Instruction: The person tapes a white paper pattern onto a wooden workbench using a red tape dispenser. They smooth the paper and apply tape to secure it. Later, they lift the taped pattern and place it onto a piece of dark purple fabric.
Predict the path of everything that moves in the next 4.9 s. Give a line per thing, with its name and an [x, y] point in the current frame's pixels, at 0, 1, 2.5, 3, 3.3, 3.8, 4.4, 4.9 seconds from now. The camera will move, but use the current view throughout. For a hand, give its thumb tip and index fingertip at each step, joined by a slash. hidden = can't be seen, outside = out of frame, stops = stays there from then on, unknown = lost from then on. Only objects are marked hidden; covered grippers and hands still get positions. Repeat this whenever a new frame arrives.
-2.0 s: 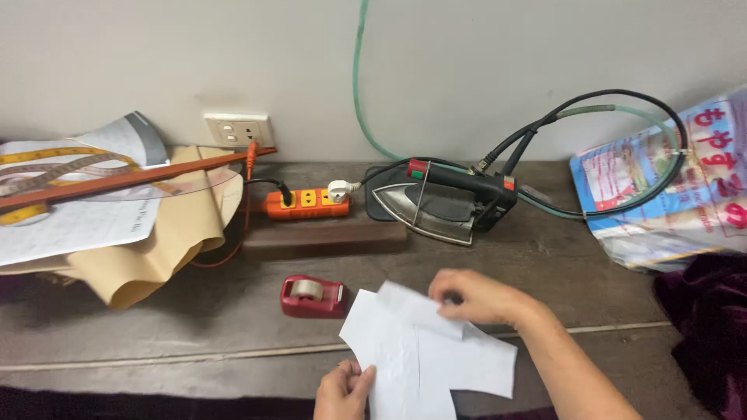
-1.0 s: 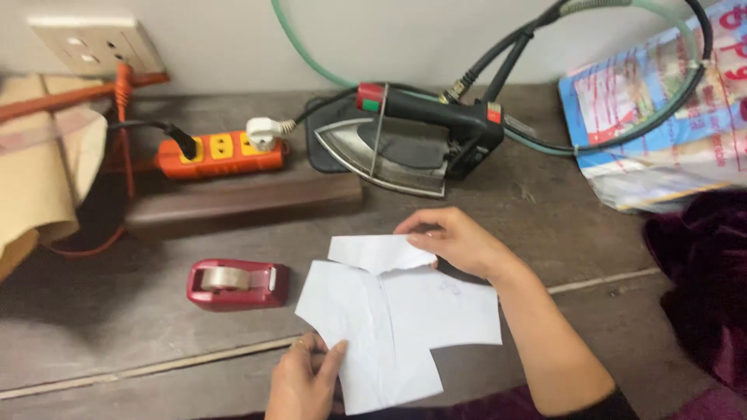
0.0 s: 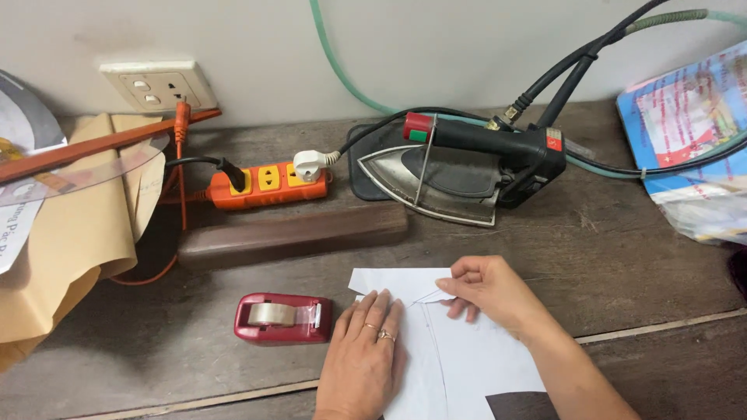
small white paper piece: [402, 282] [408, 280] [415, 275] [424, 277] stops
left hand: [399, 345]/[398, 302] [400, 347]/[401, 298] [399, 315]/[401, 292] [422, 274]/[405, 267] [420, 268]/[405, 267] [417, 268]/[404, 267] [425, 270]/[405, 266] [425, 267]/[412, 270]
right hand: [436, 284]/[447, 291] [443, 272]/[463, 284] [441, 333]/[433, 295] stops

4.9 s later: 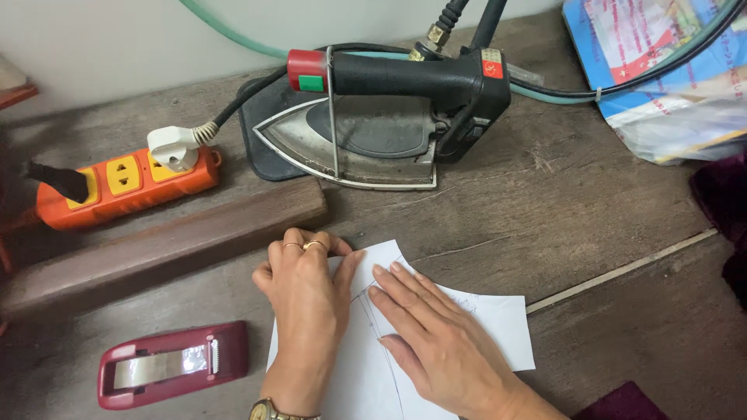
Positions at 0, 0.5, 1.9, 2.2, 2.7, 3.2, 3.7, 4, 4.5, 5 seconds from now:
small white paper piece: [362, 262] [362, 262] [363, 262] [363, 262] [364, 263] [364, 263] [343, 272] stops
left hand: [361, 253]/[347, 258] [360, 253]/[346, 259] [361, 252]/[347, 259] [361, 252]/[347, 259] [361, 252]/[348, 260] [360, 253]/[347, 257] [349, 354]/[348, 311] [371, 348]/[352, 302] [343, 345]/[321, 302] [351, 360]/[346, 315]

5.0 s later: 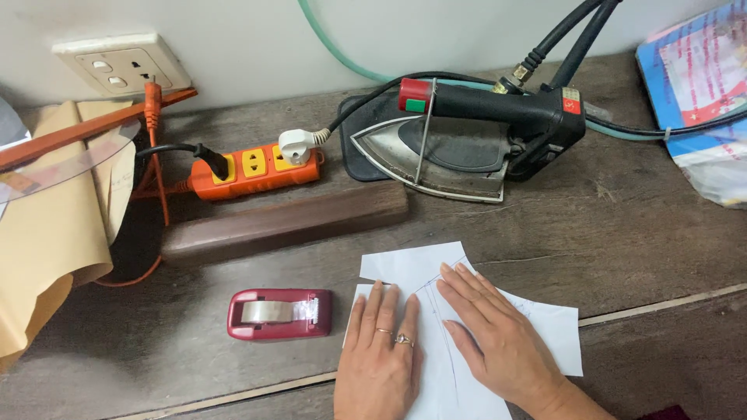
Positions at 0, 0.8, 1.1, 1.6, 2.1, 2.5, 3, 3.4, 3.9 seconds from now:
left hand: [413, 338]/[414, 298] [396, 274]/[357, 241] [388, 271]/[369, 257] [382, 263]/[369, 252] [375, 268]/[371, 248] [405, 314]/[417, 275] [424, 312]/[428, 277] [428, 319]/[440, 274] [434, 320]/[442, 273]
right hand: [446, 323]/[436, 281] [447, 322]/[437, 282] [445, 323]/[436, 281] [445, 321]/[435, 280] [446, 320]/[435, 279] [446, 319]/[435, 278] [446, 318]/[438, 278] [444, 318]/[441, 274] [442, 319]/[452, 271]

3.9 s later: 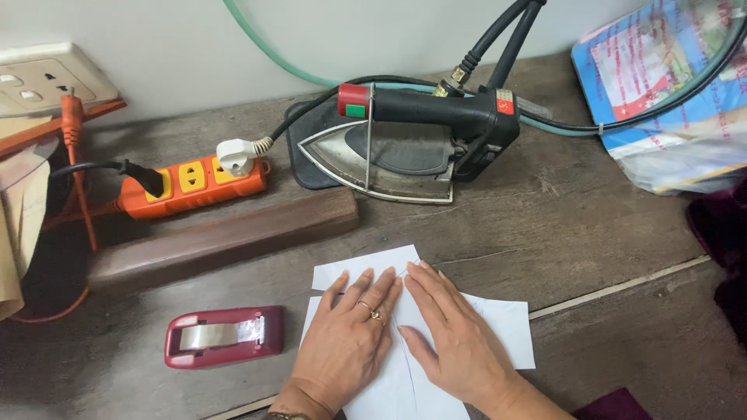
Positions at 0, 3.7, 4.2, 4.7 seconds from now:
strip of clear tape: hidden [222, 311] [241, 316] hidden
right hand: [400, 328]/[407, 278] [234, 312]/[226, 298] [242, 317]/[245, 305] [241, 300]/[248, 299]

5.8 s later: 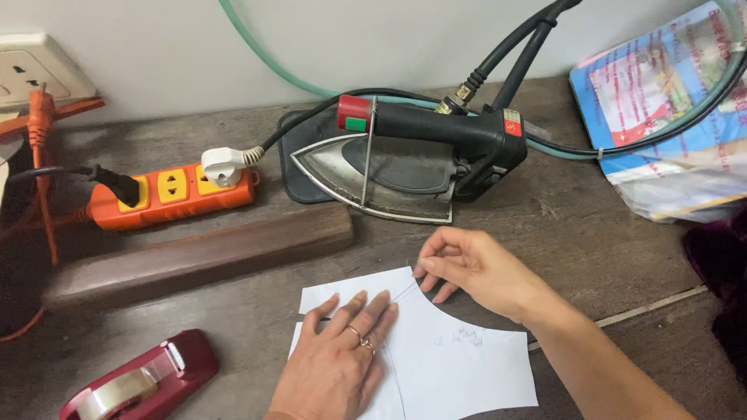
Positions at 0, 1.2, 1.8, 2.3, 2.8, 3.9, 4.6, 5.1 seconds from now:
strip of clear tape: [413, 278] [410, 270] [414, 280] [410, 280] [402, 287] stops
right hand: [420, 264]/[422, 269] [415, 269]/[415, 270] [420, 279]/[421, 279] [418, 278]/[415, 277] [407, 285]/[406, 286] stops

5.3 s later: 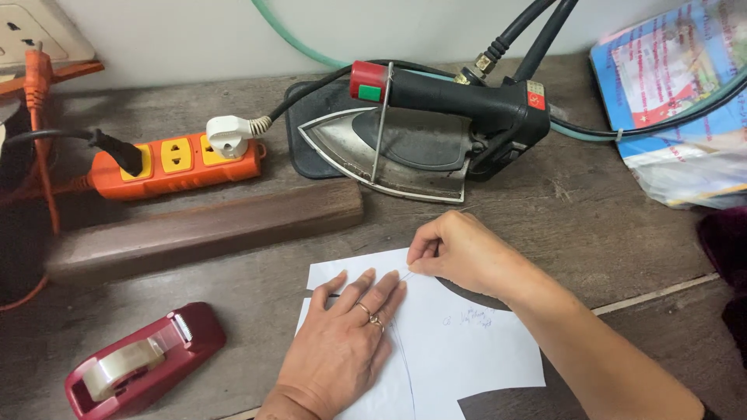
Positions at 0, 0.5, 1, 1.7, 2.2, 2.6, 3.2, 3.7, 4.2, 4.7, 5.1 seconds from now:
left hand: [386, 335]/[401, 288] [388, 338]/[401, 292] [388, 338]/[404, 289] [387, 337]/[401, 287] [388, 340]/[401, 289] [387, 339]/[402, 288] [387, 338]/[401, 292] [386, 338]/[395, 297] [383, 333]/[395, 297] [381, 333]/[390, 290] [363, 329]/[374, 298]
right hand: [413, 265]/[412, 268] [412, 265]/[412, 269] [412, 269]/[422, 240] [431, 292]/[404, 264] [440, 298]/[409, 262] [430, 311]/[402, 275] [435, 311]/[413, 273] [434, 313]/[403, 282] [435, 314]/[407, 280] [406, 315]/[393, 292] [407, 315]/[392, 293]

